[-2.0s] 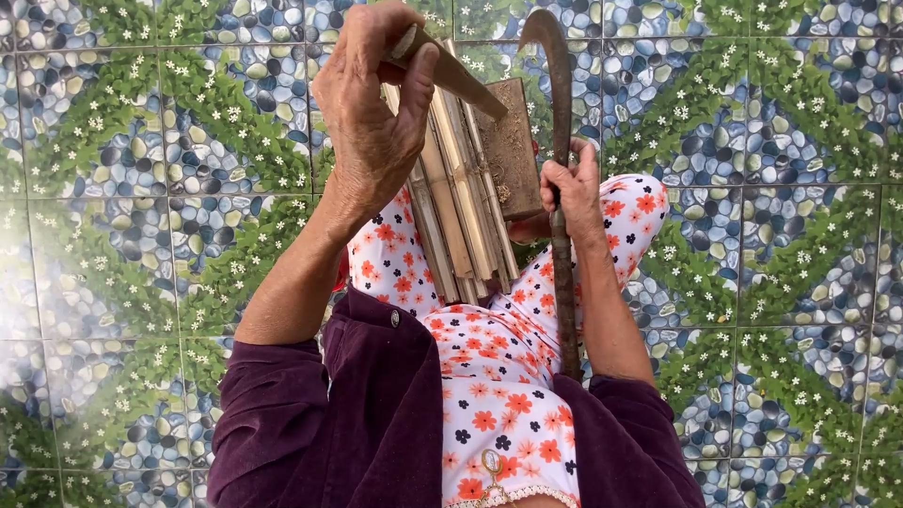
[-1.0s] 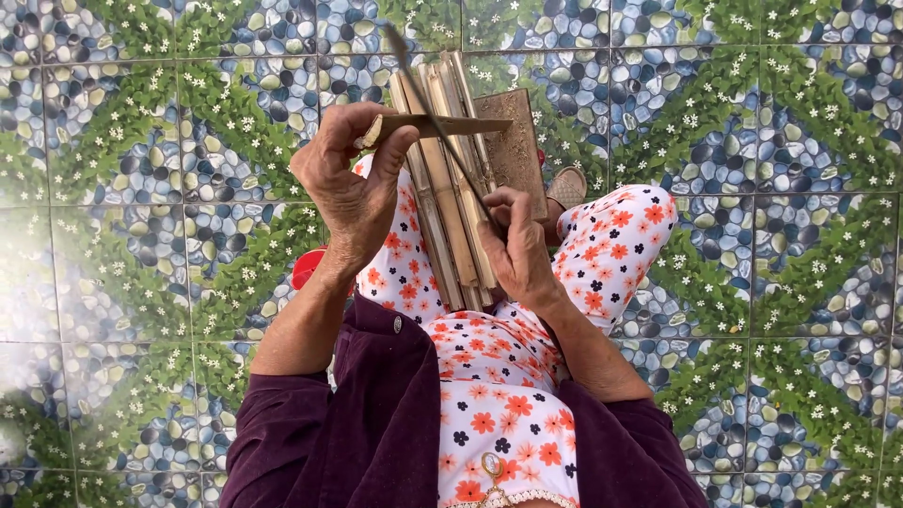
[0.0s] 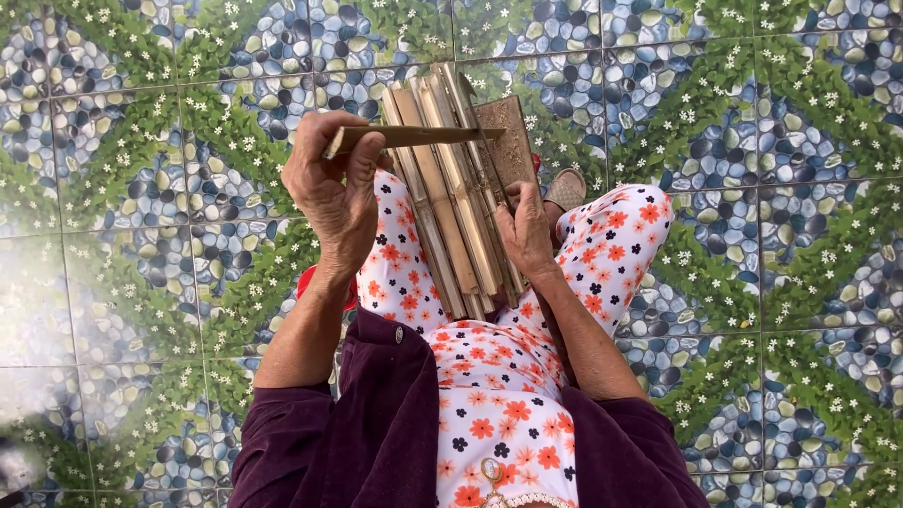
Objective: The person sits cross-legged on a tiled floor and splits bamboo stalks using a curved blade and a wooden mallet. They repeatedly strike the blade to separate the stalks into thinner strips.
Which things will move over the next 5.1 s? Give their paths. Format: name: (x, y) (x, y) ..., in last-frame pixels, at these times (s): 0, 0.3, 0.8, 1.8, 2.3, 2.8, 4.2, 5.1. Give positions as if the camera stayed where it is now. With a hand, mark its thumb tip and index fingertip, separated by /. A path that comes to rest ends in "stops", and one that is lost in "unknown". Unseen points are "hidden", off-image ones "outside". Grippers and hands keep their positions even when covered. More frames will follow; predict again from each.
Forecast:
single split bamboo strip: (420, 135) (421, 144) (415, 150) (421, 155) (415, 161) (414, 167) (420, 158) (420, 158)
curved long-handled billhook knife: (502, 202) (484, 230) (497, 215) (498, 216) (492, 214) (489, 219) (497, 213) (506, 221)
left hand: (376, 128)/(365, 121) (396, 138)/(375, 127) (381, 147)/(356, 119) (402, 161)/(379, 128) (388, 176)/(371, 143) (382, 188)/(364, 160) (393, 164)/(374, 144) (409, 163)/(390, 140)
right hand: (503, 205)/(509, 188) (481, 239)/(485, 219) (492, 224)/(500, 207) (496, 221)/(499, 204) (490, 224)/(494, 208) (488, 229)/(490, 211) (493, 218)/(500, 196) (497, 233)/(497, 222)

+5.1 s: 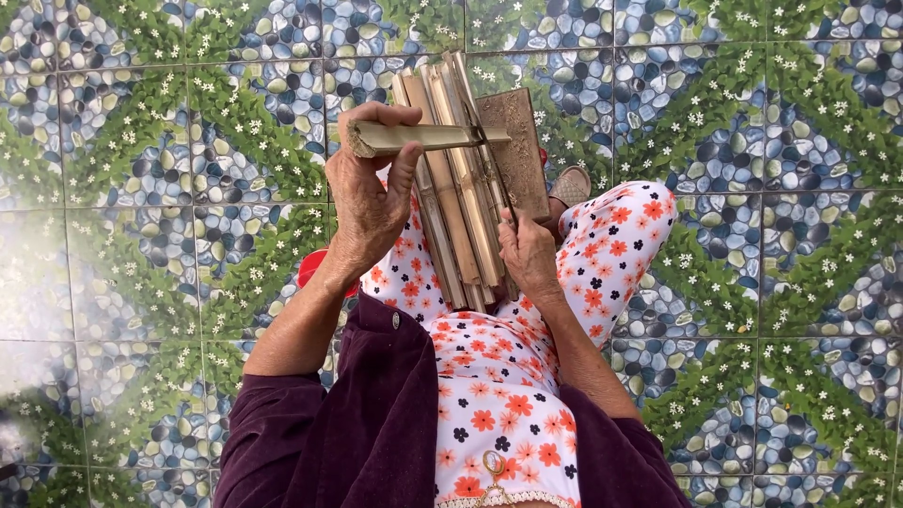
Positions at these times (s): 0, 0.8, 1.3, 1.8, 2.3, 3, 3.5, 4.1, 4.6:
single split bamboo strip: (430, 137) (438, 152) (443, 159) (441, 155) (431, 143) (418, 124) (421, 107) (431, 96) (441, 87)
curved long-handled billhook knife: (511, 212) (513, 205) (522, 209) (523, 207) (505, 226) (512, 209) (514, 204) (514, 191) (508, 186)
left hand: (419, 141)/(402, 118) (407, 160)/(408, 150) (418, 167)/(431, 165) (414, 163)/(423, 160) (425, 150)/(398, 131) (392, 105)/(373, 120) (386, 77)/(366, 106) (410, 79)/(403, 80) (421, 62)/(423, 42)
right hand: (501, 223)/(502, 213) (508, 216)/(505, 211) (522, 224)/(517, 221) (521, 221)/(517, 218) (505, 237)/(498, 235) (508, 219)/(505, 219) (509, 208)/(517, 203) (512, 199)/(509, 200) (502, 190)/(500, 191)

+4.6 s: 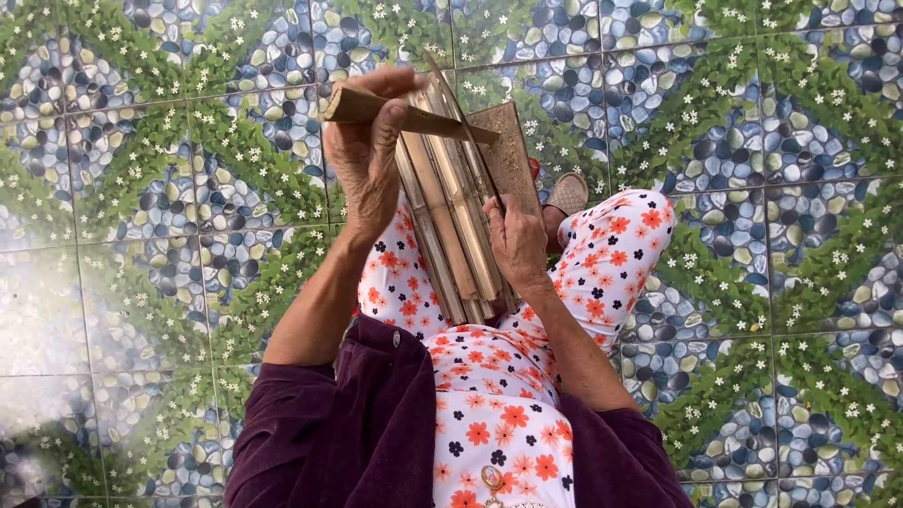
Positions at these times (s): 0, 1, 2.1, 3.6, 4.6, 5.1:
single split bamboo strip: (416, 120) (432, 83) (420, 95) (425, 110) (433, 153) (436, 157)
curved long-handled billhook knife: (499, 202) (518, 182) (516, 179) (511, 182) (490, 191) (484, 208)
left hand: (394, 97)/(395, 79) (408, 54)/(412, 52) (393, 58)/(389, 78) (422, 61)/(416, 68) (432, 163)/(429, 152) (431, 163)/(430, 156)
right hand: (494, 206)/(492, 208) (517, 191)/(511, 192) (515, 187)/(516, 189) (503, 186)/(503, 197) (489, 201)/(486, 202) (477, 210)/(482, 209)

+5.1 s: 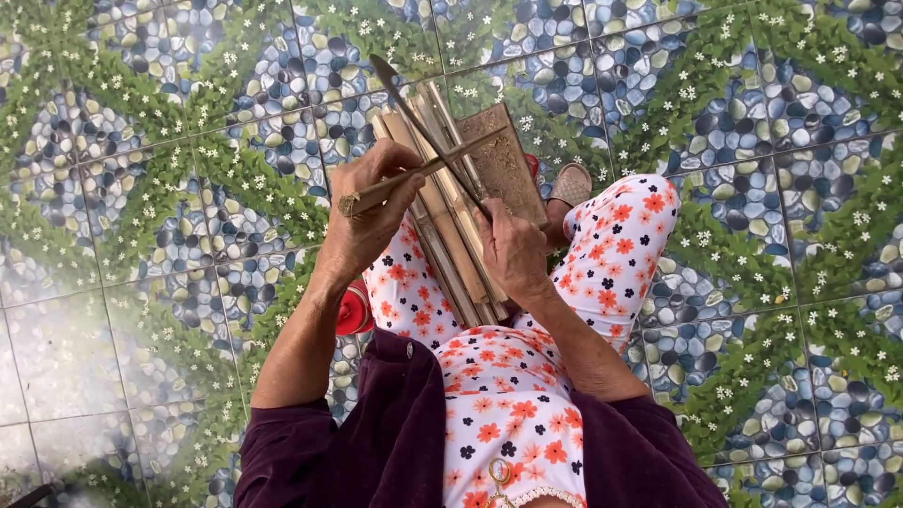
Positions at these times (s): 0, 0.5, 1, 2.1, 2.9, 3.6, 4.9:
single split bamboo strip: (427, 168) (423, 170) (422, 173) (419, 175) (416, 177) (406, 182) (402, 196)
curved long-handled billhook knife: (484, 210) (483, 211) (490, 194) (512, 165) (496, 169) (510, 158) (516, 149)
left hand: (424, 175)/(422, 168) (413, 176)/(411, 171) (403, 180)/(402, 179) (407, 186)/(406, 179) (402, 182)/(398, 179) (394, 187)/(390, 183) (395, 204)/(394, 199)
right hand: (477, 214)/(482, 212) (480, 218)/(482, 216) (489, 201)/(489, 205) (508, 178)/(508, 177) (492, 179)/(491, 183) (506, 164)/(504, 172) (510, 156)/(504, 162)

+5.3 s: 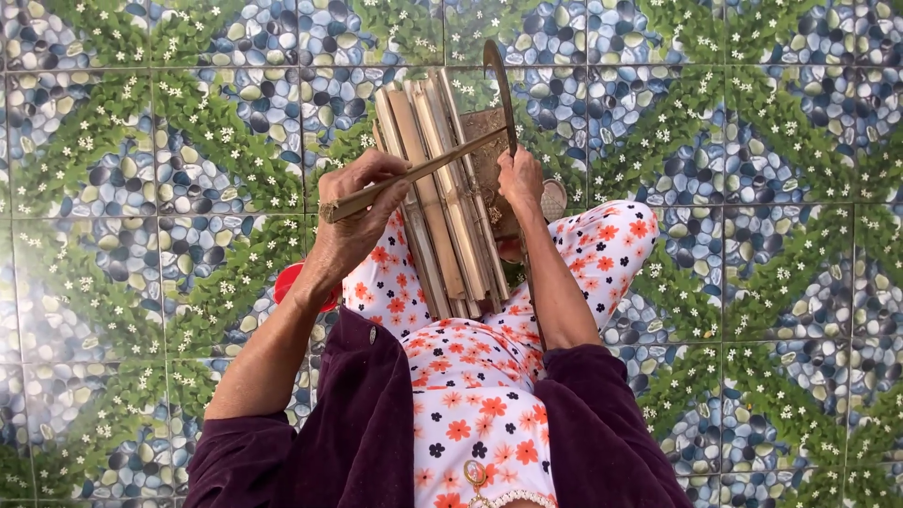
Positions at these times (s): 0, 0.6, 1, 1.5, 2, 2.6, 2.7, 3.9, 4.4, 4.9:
single split bamboo strip: (418, 172) (414, 175) (415, 174) (412, 170) (429, 144) (423, 154) (425, 152) (428, 159) stops
curved long-handled billhook knife: (514, 152) (513, 150) (511, 148) (513, 152) (485, 190) (507, 177) (500, 184) (508, 176) (496, 182) (507, 178)
left hand: (408, 179)/(406, 169) (402, 181)/(399, 173) (400, 183)/(398, 178) (399, 175)/(398, 172) (420, 138)/(417, 141) (413, 156)/(412, 152) (415, 154)/(413, 148) (420, 161)/(424, 155) (415, 164)/(421, 161) (417, 167)/(423, 162)
right hand: (510, 158)/(502, 161) (505, 157)/(497, 160) (507, 153)/(500, 159) (503, 156)/(496, 163) (482, 195)/(478, 196) (500, 188)/(496, 191) (490, 190)/(487, 195) (504, 188)/(498, 188) (490, 189)/(486, 191) (504, 188)/(499, 191)

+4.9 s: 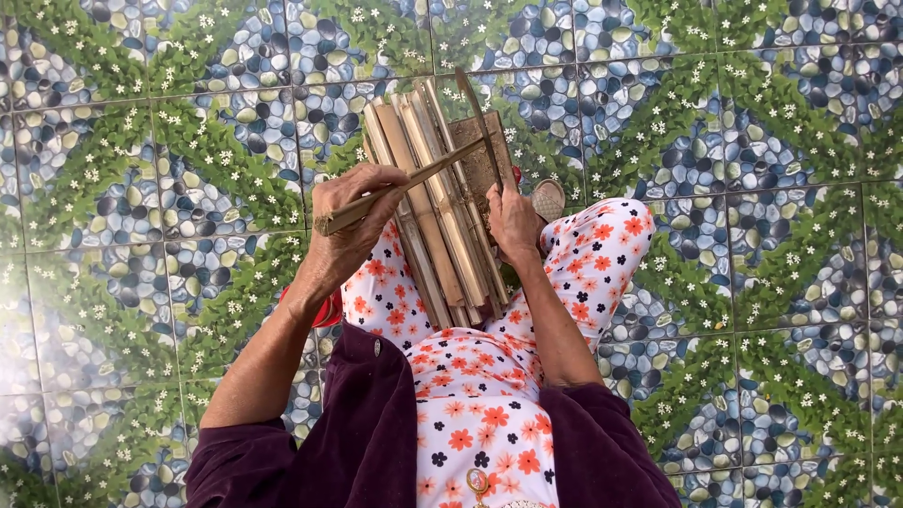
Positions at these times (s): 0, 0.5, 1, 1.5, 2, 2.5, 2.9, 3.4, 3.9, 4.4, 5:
single split bamboo strip: (409, 181) (409, 180) (405, 183) (405, 180) (403, 184) (403, 191) (396, 196) (393, 198) (381, 188) (378, 200) (421, 204)
curved long-handled billhook knife: (498, 185) (495, 187) (499, 181) (502, 179) (499, 177) (495, 174) (499, 173) (519, 163) (563, 160) (507, 176) (514, 193)
left hand: (399, 185)/(405, 180) (397, 185)/(405, 179) (396, 187)/(403, 181) (395, 185)/(401, 179) (395, 185)/(403, 176) (398, 195)/(410, 184) (393, 210)/(406, 210) (379, 219)/(391, 217) (356, 200)/(368, 197) (342, 217)/(353, 208) (415, 224)/(427, 216)
right hand: (496, 194)/(491, 198) (494, 193)/(490, 194) (498, 189)/(496, 189) (497, 188)/(494, 194) (497, 185)/(493, 186) (492, 182)/(493, 186) (491, 176)/(492, 189) (519, 163)/(517, 172) (547, 162)/(547, 172) (504, 183)/(507, 185) (510, 193)/(510, 205)

